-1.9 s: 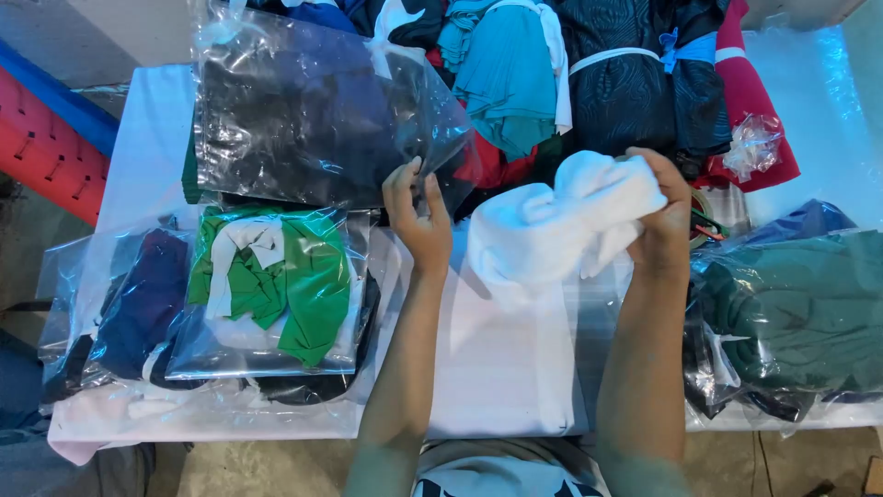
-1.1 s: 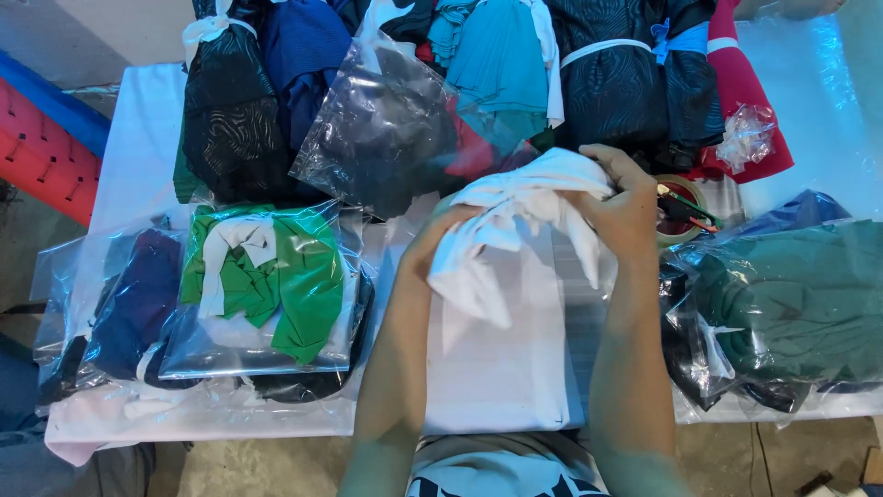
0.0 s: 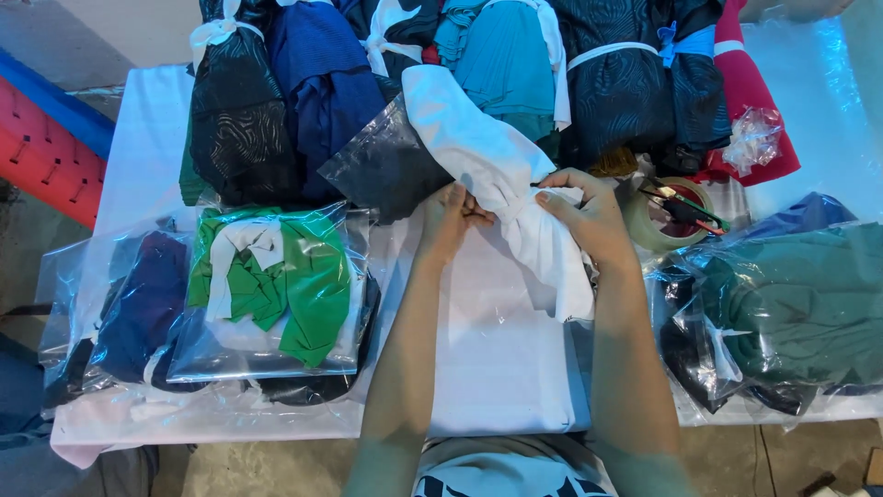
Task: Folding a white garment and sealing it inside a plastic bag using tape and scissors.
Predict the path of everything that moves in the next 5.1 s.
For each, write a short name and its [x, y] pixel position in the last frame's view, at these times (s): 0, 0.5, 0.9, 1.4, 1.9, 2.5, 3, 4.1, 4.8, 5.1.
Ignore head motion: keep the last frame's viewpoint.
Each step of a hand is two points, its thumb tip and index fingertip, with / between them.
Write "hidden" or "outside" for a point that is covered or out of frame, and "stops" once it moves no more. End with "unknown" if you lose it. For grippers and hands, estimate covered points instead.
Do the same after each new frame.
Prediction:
white garment: [508, 191] [488, 180] [499, 199] [558, 195] [545, 217] [562, 212] [560, 208] [522, 179] [546, 176] [495, 177]
left hand: [455, 183]/[469, 205] [482, 179]/[483, 173] [475, 182]/[473, 164] [552, 213]/[537, 189] [553, 229]/[539, 202] [544, 211]/[543, 195] [531, 207]/[534, 193] [483, 207]/[483, 167] [505, 250]/[508, 199] [492, 183]/[493, 172]
right hand: [537, 194]/[540, 190] [513, 208]/[503, 207] [502, 204]/[516, 195] [563, 169]/[578, 147] [548, 196]/[554, 159] [573, 167]/[609, 148] [558, 176]/[585, 151] [628, 171]/[662, 157] [610, 161]/[626, 175] [505, 199]/[539, 147]

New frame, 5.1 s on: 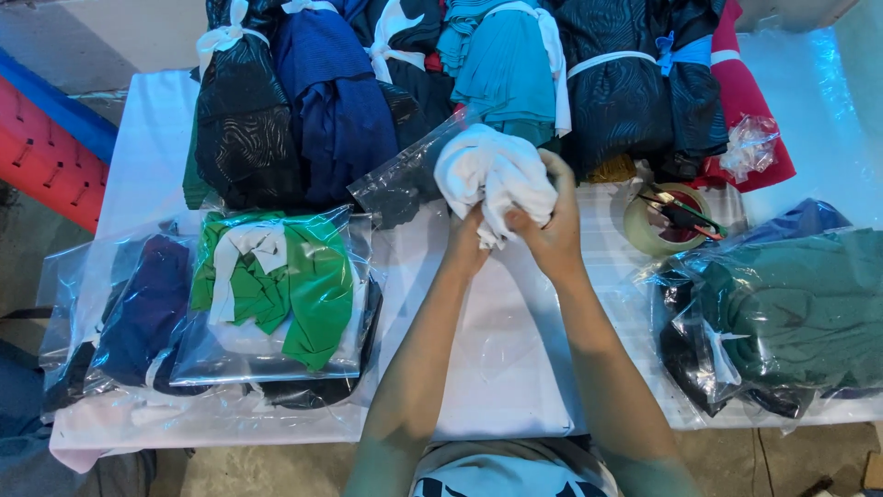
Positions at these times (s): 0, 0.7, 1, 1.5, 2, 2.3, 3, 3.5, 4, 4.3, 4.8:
white garment: [494, 179] [508, 169] [511, 168] [547, 163] [546, 166] [552, 167] [591, 204] [520, 203] [527, 194] [537, 185] [518, 212]
clear plastic bag: [411, 179] [411, 179] [411, 179] [411, 179] [411, 179] [407, 176] [409, 149] [393, 137] [395, 152] [407, 138] [420, 88]
left hand: [491, 186]/[493, 175] [518, 197]/[524, 179] [528, 217]/[517, 179] [541, 251]/[515, 195] [529, 339]/[519, 319] [516, 277]/[512, 274] [482, 183]/[489, 188] [478, 181]/[485, 198] [468, 178]/[477, 182] [489, 157]/[497, 163] [529, 157]/[533, 165]
right hand: [504, 201]/[538, 150] [529, 179]/[552, 151] [488, 234]/[530, 159] [527, 189]/[556, 148] [530, 194]/[557, 153] [536, 197]/[564, 158] [559, 201]/[598, 183] [520, 210]/[553, 186] [529, 211]/[558, 182] [532, 205]/[559, 176] [505, 217]/[534, 226]

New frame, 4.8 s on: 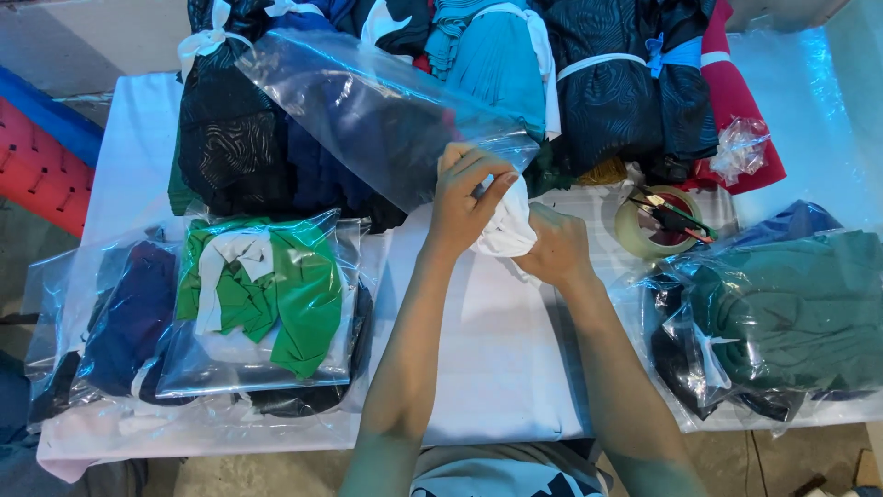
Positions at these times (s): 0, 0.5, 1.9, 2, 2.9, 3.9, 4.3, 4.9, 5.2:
white garment: [506, 221] [543, 183] [497, 231] [514, 216] [500, 210] [511, 201] [530, 186] [536, 175] [521, 186]
clear plastic bag: [386, 117] [385, 129] [406, 137] [397, 132] [352, 125] [501, 143] [513, 136] [528, 152] [510, 151]
left hand: [515, 169]/[519, 176] [490, 171]/[499, 181] [496, 188]/[507, 169] [495, 183]/[509, 170] [496, 166]/[501, 161] [470, 190]/[474, 164] [496, 198]/[483, 166] [519, 228]/[516, 212] [516, 207]/[490, 172]
right hand: [494, 227]/[523, 235] [532, 204]/[548, 179] [546, 209]/[570, 188] [545, 209]/[569, 188] [493, 219]/[512, 226] [499, 216]/[521, 184] [516, 209]/[540, 179] [547, 199]/[554, 179] [558, 197]/[555, 185]

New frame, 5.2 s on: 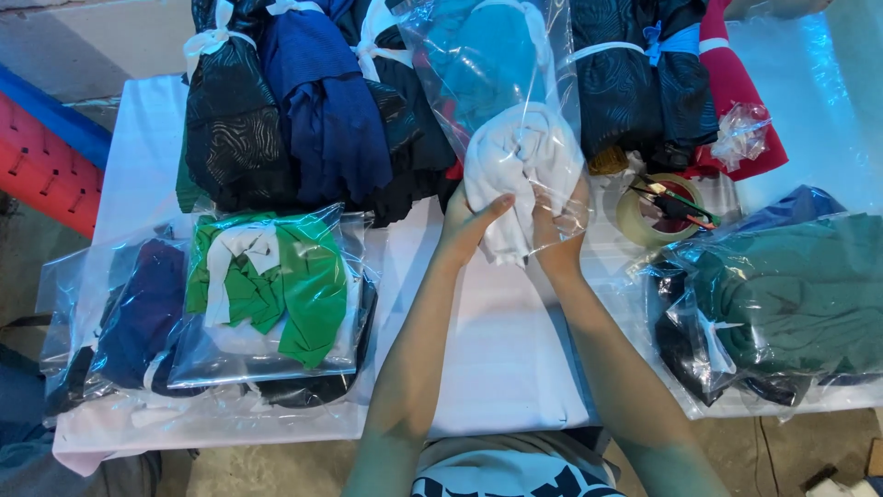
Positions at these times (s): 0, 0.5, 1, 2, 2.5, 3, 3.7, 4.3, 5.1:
white garment: [521, 175] [494, 158] [533, 142] [472, 161] [487, 185] [514, 190] [507, 187] [501, 187] [497, 196]
clear plastic bag: [504, 124] [463, 110] [512, 114] [465, 161] [504, 174] [538, 167] [500, 136] [500, 134] [495, 146]
left hand: [517, 196]/[491, 164] [486, 177]/[466, 156] [552, 234]/[530, 178] [499, 199]/[485, 193] [556, 211]/[557, 190] [562, 230]/[552, 226] [468, 197]/[461, 165] [487, 236]/[463, 173] [474, 260]/[452, 179]
right hand: [557, 185]/[555, 173] [505, 200]/[523, 169] [584, 198]/[608, 184] [533, 201]/[549, 176] [569, 184]/[548, 174] [602, 158]/[599, 177] [531, 206]/[542, 166] [529, 202]/[539, 171] [525, 201]/[538, 176]

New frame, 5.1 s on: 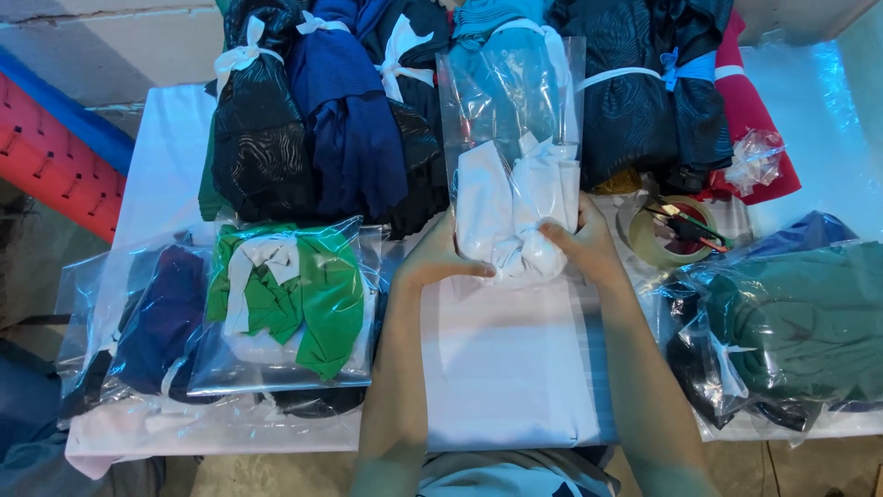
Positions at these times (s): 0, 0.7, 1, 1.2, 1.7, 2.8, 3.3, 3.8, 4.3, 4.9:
white garment: [513, 211] [507, 265] [514, 280] [512, 279] [513, 287] [516, 280] [511, 282] [513, 289] stops
clear plastic bag: [512, 163] [503, 227] [507, 228] [509, 241] [508, 250] [513, 250] [513, 255] [514, 265] [513, 287] [515, 290]
left hand: [490, 273]/[468, 194] [490, 255]/[447, 213] [509, 225]/[510, 216] [500, 239]/[497, 235] [497, 190]/[508, 181] [459, 195]/[461, 189] [462, 205]/[447, 191] [455, 224]/[452, 218] [442, 218]/[455, 219] [485, 227]/[497, 217]
right hand: [541, 217]/[553, 192] [534, 239]/[559, 212] [524, 221]/[520, 207] [527, 235]/[522, 223] [525, 212]/[517, 192] [533, 208]/[535, 205] [559, 214]/[584, 195] [557, 213]/[561, 205] [570, 207]/[558, 205] [582, 213]/[556, 209]

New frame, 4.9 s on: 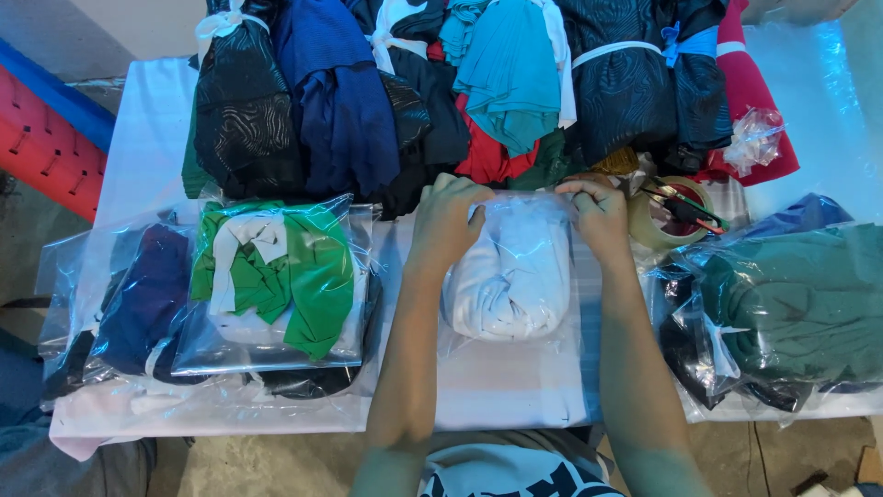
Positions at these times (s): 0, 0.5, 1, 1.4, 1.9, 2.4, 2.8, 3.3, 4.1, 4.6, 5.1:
clear plastic bag: [509, 272] [510, 272] [505, 278] [505, 278] [507, 273] [504, 253] [500, 250] [497, 254] [503, 268] [501, 272] [502, 278]
left hand: [480, 207]/[493, 198] [490, 211]/[495, 209] [475, 206]/[482, 207] [491, 214]/[483, 206] [487, 211]/[481, 200] [513, 211]/[505, 250] [473, 197]/[484, 207] [445, 208]/[457, 188] [436, 208]/[445, 205] [422, 205]/[441, 207] [436, 223]/[446, 206]
right hand: [579, 195]/[553, 190] [545, 193]/[531, 186] [532, 202]/[528, 198] [515, 216]/[523, 206] [516, 207]/[523, 196] [525, 198]/[528, 244] [517, 215]/[520, 222] [526, 212]/[527, 203] [558, 201]/[552, 189] [598, 185]/[558, 193] [556, 214]/[566, 191]

